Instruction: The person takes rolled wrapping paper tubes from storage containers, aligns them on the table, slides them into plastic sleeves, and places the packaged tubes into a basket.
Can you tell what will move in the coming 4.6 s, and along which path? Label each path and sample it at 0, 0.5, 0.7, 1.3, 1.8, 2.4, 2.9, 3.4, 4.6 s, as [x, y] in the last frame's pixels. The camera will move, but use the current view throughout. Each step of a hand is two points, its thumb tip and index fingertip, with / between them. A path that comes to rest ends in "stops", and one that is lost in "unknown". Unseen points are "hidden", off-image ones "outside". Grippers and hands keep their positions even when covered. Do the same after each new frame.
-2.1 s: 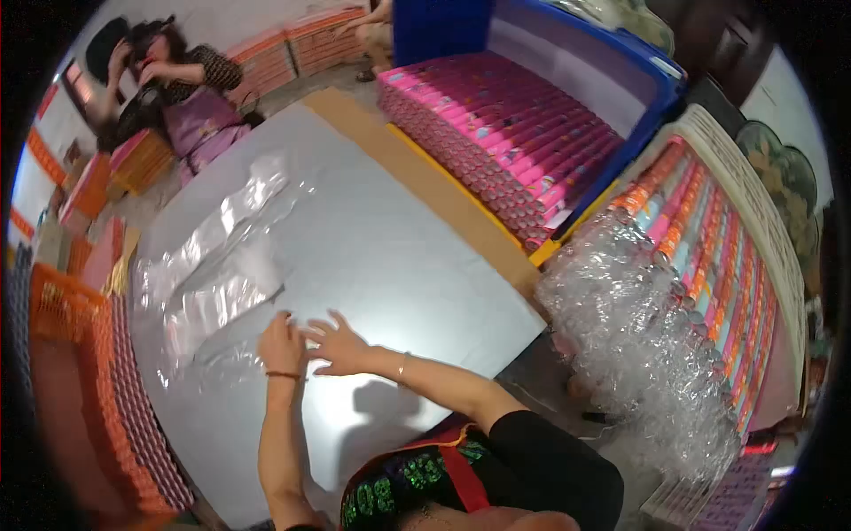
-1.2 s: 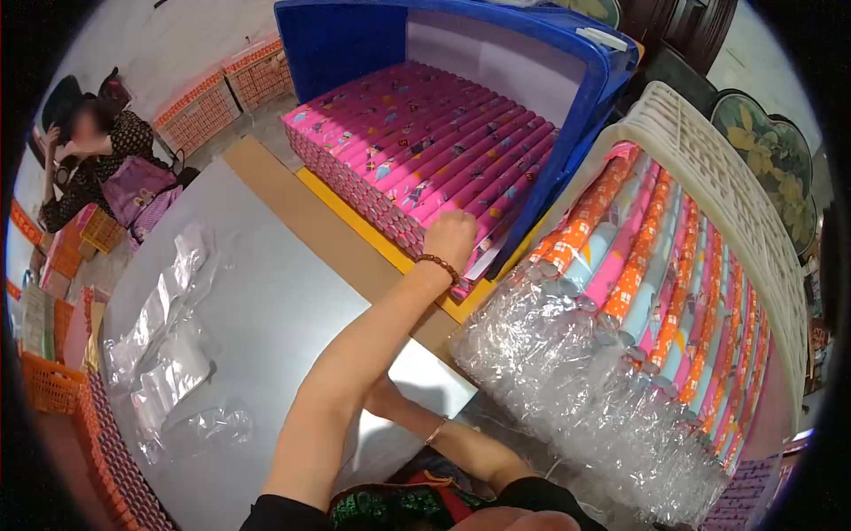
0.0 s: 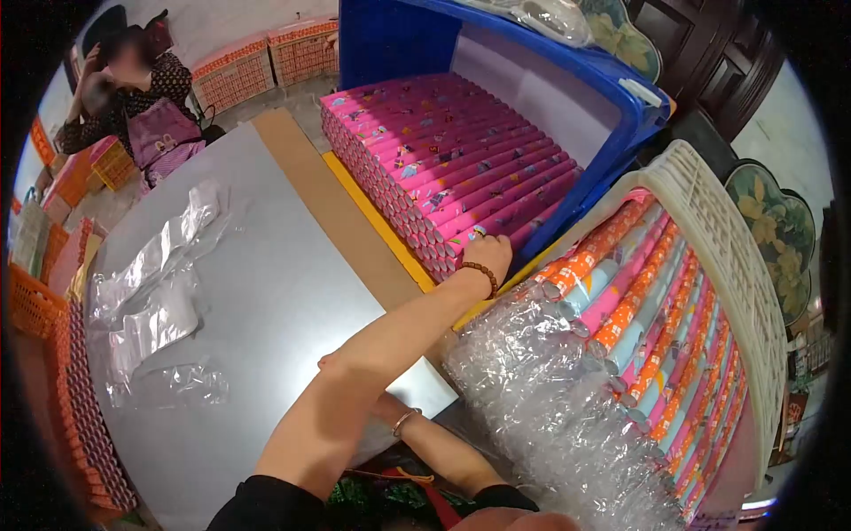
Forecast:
pink wrapping paper tube: [536, 223] [425, 304] [359, 288] [218, 451] [197, 440] [196, 441] [203, 433] [194, 443] [189, 442]
left hand: [497, 251]/[494, 243] [375, 386]/[380, 373] [354, 421]/[360, 402] [207, 459]/[198, 441] [181, 456]/[177, 450] [184, 458]/[180, 454] outside unknown
right hand: [330, 375]/[323, 364] [437, 309]/[389, 294] [345, 331]/[340, 316] [243, 449]/[216, 438] [230, 437]/[204, 424] [226, 430]/[208, 426] [226, 427]/[208, 421] [206, 442]/[207, 427] [205, 438]/[201, 426]

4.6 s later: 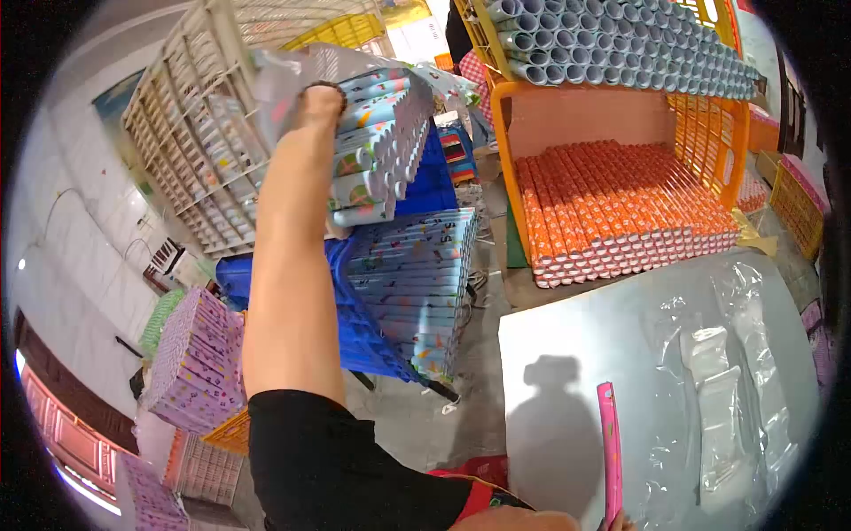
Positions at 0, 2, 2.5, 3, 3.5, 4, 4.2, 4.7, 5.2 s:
pink wrapping paper tube: [613, 485] hidden hidden hidden [601, 523] [614, 495] [614, 495] [614, 496] [616, 483]
light blue wrapping paper tube: hidden hidden hidden hidden [589, 441] [560, 460] [565, 458] [573, 458] [575, 444]

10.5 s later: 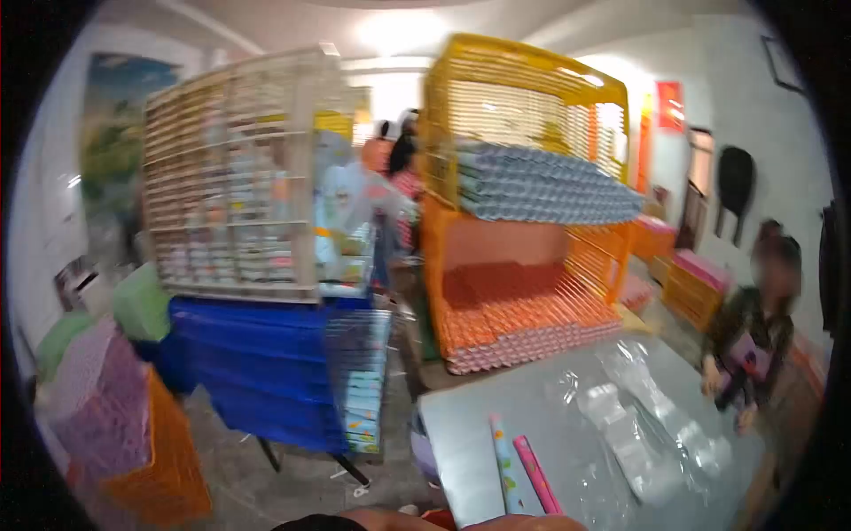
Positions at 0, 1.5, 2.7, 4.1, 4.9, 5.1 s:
pink wrapping paper tube: [543, 489] [558, 519] [558, 517] [556, 513] stops
light blue wrapping paper tube: [509, 483] [515, 509] [512, 521] [505, 524] [530, 521] [531, 519]
left hand: outside/[501, 527] outside outside outside outside outside

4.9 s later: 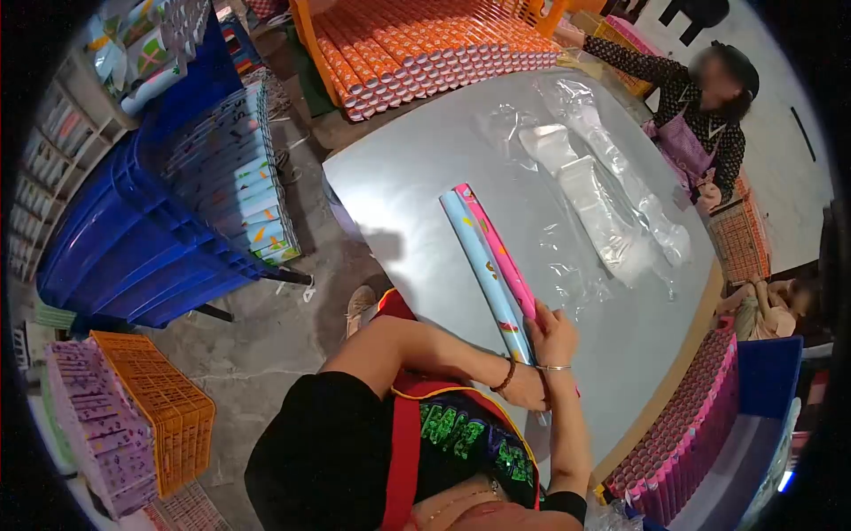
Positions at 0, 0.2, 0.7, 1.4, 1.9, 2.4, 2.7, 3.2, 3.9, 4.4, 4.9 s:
pink wrapping paper tube: [519, 288] [520, 287] [516, 287] [515, 287] [516, 287] [517, 291] [519, 294] [523, 297] [551, 304] [547, 298] [546, 293]
light blue wrapping paper tube: [497, 297] [498, 295] [500, 295] [501, 295] [502, 293] [504, 295] [503, 299] [508, 303] [538, 311] [533, 303] [530, 299]
left hand: [534, 409]/[539, 402] [536, 407]/[538, 401] [541, 401]/[545, 399] [495, 337]/[506, 331] [441, 190]/[449, 185] [461, 183]/[460, 180] [479, 205]/[493, 176] [472, 274]/[513, 260] [508, 292]/[542, 275] [509, 297]/[538, 279] [501, 206]/[511, 196]
right hand: [530, 321]/[536, 302] [531, 322]/[537, 303] [528, 323]/[533, 304] [513, 337]/[533, 304] [513, 337]/[533, 302] [513, 337]/[532, 303] [513, 336]/[533, 303] [512, 351]/[542, 317] [524, 316]/[552, 293] stops

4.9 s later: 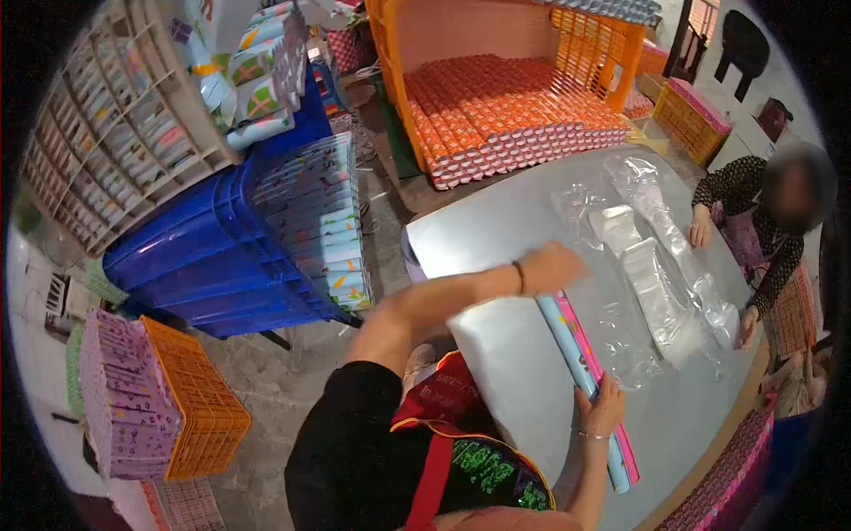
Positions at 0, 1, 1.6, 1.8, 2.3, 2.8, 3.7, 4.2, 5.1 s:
pink wrapping paper tube: [597, 372] [598, 373] [596, 376] [598, 366] [594, 354] [594, 357] [593, 350] [592, 354] [589, 400]
light blue wrapping paper tube: [582, 376] [584, 380] [583, 383] [584, 370] [581, 360] [581, 362] [580, 357] [580, 359] [576, 408]
orange wrapping paper tube: hidden [463, 102] [507, 159] [523, 230] [540, 329] [547, 346] [564, 363] [565, 366] [562, 416]
left hand: [567, 287]/[577, 278] [482, 155]/[500, 159] [550, 228]/[546, 221] [577, 338]/[576, 329] [555, 446]/[577, 432] [560, 452]/[564, 451] [600, 490]/[613, 483] [593, 481]/[604, 485] [543, 295]/[552, 301]
right hand: [579, 395]/[607, 374] [576, 394]/[606, 370] [579, 395]/[606, 372] [576, 383]/[604, 362] [571, 368]/[598, 347] [571, 367]/[598, 348] [571, 364]/[600, 346] [555, 379]/[600, 348] [554, 429]/[598, 397]

